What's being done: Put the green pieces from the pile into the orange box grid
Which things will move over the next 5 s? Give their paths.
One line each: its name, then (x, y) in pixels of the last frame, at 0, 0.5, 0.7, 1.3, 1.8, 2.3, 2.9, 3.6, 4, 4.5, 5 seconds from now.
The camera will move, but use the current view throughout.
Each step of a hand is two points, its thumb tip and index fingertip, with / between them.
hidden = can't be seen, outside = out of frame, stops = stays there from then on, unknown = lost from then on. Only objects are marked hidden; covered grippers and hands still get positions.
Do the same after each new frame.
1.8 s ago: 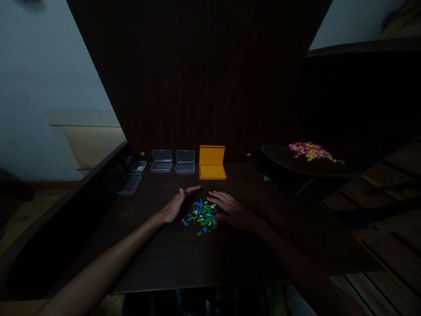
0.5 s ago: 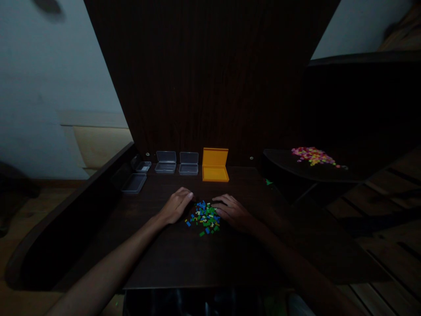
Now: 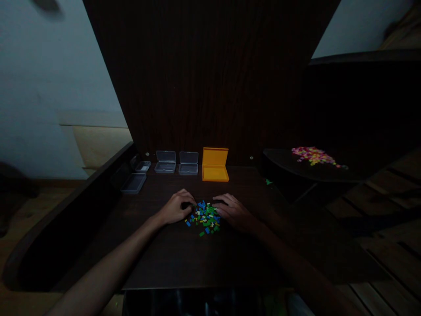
orange hinged box: (215, 166) (215, 166) (215, 166) (215, 166) (215, 166) (215, 167) (213, 172) (213, 178) stops
left hand: (191, 207)/(198, 208) (193, 208)/(198, 209) (194, 208)/(198, 209) (197, 194)/(201, 188) (202, 184)/(205, 178) (202, 185)/(205, 181) (199, 190)/(203, 188) (195, 196)/(202, 195) (194, 196)/(201, 195) (194, 196)/(201, 195) (190, 193)/(197, 191)
right hand: (218, 212)/(210, 208) (219, 210)/(212, 208) (219, 208)/(213, 204) (229, 175)/(228, 174) (226, 166)/(224, 163) (225, 165)/(223, 166) (225, 170)/(222, 170) (226, 175)/(223, 178) (226, 177)/(223, 180) (226, 177)/(222, 180) (228, 175)/(223, 177)

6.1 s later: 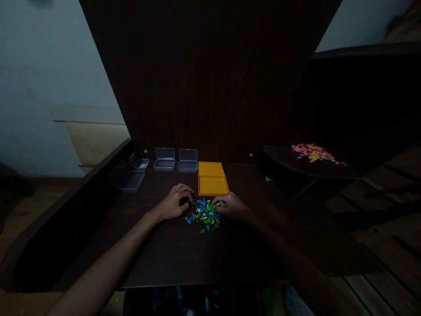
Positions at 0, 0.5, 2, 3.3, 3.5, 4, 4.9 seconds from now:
small green piece: hidden hidden hidden (215, 196) (221, 189) (222, 187) hidden
left hand: (188, 203)/(192, 204) (189, 204)/(195, 203) (205, 183)/(206, 184) (210, 201)/(213, 201) (212, 203)/(213, 204) (211, 203)/(212, 206) (210, 204)/(211, 207)
right hand: (214, 207)/(211, 208) (215, 207)/(211, 207) (213, 207)/(210, 208) (216, 196)/(215, 199) (221, 190)/(220, 192) (223, 186)/(221, 188) (210, 192)/(208, 186)

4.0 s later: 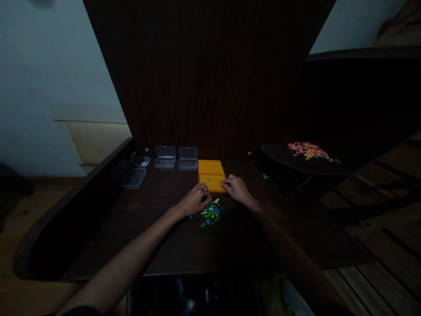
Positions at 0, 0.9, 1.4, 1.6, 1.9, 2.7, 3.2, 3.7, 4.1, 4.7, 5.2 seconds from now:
small green piece: hidden hidden hidden hidden (211, 202) (206, 189) (206, 180) hidden hidden hidden hidden
small green piece: hidden hidden hidden hidden hidden hidden (211, 199) (217, 185) (217, 185) (217, 185) hidden
left hand: (211, 199)/(212, 202) (210, 200)/(211, 203) (211, 201)/(212, 204) (211, 201)/(212, 204) (211, 201)/(212, 204) (205, 189)/(207, 188) (204, 180)/(205, 177) (205, 178)/(210, 173) (203, 179)/(209, 172) (203, 181)/(212, 174) (203, 196)/(208, 198)
right hand: (222, 183)/(220, 185) (210, 189)/(208, 183) (220, 181)/(216, 180) (220, 180)/(218, 180) (218, 183)/(216, 183) (218, 184)/(215, 184) (213, 199)/(212, 200) (219, 186)/(217, 188) (223, 180)/(221, 182) (223, 181)/(220, 180) (213, 195)/(207, 195)

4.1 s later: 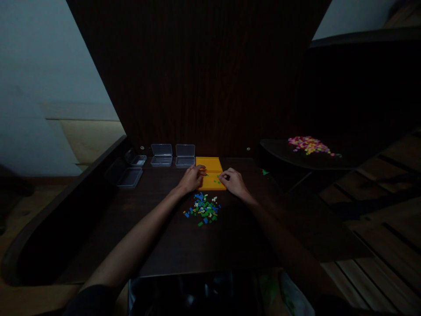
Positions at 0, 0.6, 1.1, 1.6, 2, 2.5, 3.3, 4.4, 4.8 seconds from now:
small green piece: hidden hidden hidden hidden (206, 198) (221, 179) (220, 179) (220, 179) hidden
small green piece: hidden hidden hidden hidden hidden (202, 199) (201, 182) stops
left hand: (200, 176)/(206, 169) (201, 179)/(210, 172) (200, 194)/(206, 196) (200, 198)/(205, 198) (199, 198)/(204, 199) (200, 199)/(203, 201) (200, 181)/(200, 182) (199, 182)/(199, 181) (202, 184)/(199, 180)
right hand: (221, 178)/(219, 180) (221, 178)/(218, 178) (211, 193)/(205, 193) (211, 196)/(207, 198) (208, 199)/(206, 200) (222, 177)/(220, 179) (224, 178)/(220, 179) (224, 179)/(220, 181) (212, 182)/(207, 179)

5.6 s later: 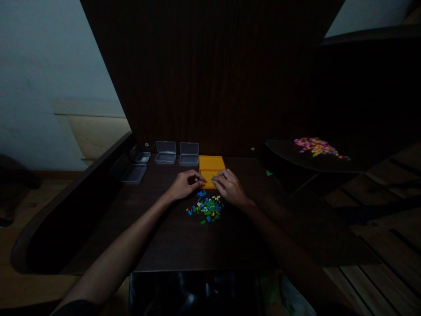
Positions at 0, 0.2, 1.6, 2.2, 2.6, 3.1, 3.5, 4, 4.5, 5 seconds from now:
small green piece: hidden hidden hidden hidden hidden hidden (207, 199) (220, 179) (216, 175) (216, 175)
small green piece: hidden hidden hidden hidden hidden hidden hidden hidden (204, 207) (201, 190)
left hand: (203, 183)/(203, 182) (196, 189)/(197, 190) (198, 184)/(199, 186) (208, 173)/(209, 175) (209, 173)/(209, 176) (210, 172)/(210, 174) (203, 194)/(207, 196) (203, 208)/(207, 209) (202, 207)/(205, 207) (199, 191)/(201, 190)
right hand: (214, 182)/(210, 182) (217, 180)/(215, 181) (219, 180)/(213, 183) (206, 203)/(202, 203) (206, 205)/(200, 204) (206, 206)/(204, 207) (208, 200)/(207, 202) (221, 179)/(220, 180) (218, 174)/(216, 174) (217, 174)/(215, 176)

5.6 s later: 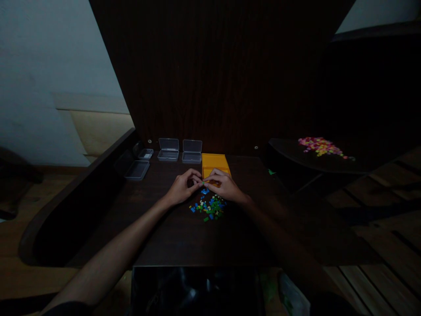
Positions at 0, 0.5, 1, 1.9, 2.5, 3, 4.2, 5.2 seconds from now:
small green piece: (203, 182) (209, 178) (216, 178) hidden hidden hidden hidden hidden
small green piece: hidden hidden hidden hidden hidden (207, 205) (224, 173) (223, 174)
small green piece: hidden hidden hidden hidden hidden (205, 206) (205, 183) (204, 182)
left hand: (203, 185)/(201, 178) (203, 187)/(203, 182) (197, 206)/(208, 206) (200, 210)/(205, 210) (201, 211)/(204, 211) (203, 209)/(204, 211) (204, 182)/(205, 183) (203, 181)/(203, 182)
right hand: (205, 184)/(202, 183) (211, 180)/(209, 181) (216, 178)/(215, 179) (212, 206)/(206, 207) (209, 208)/(206, 209) (210, 209)/(207, 209) (226, 171)/(225, 173) (228, 173)/(223, 172)

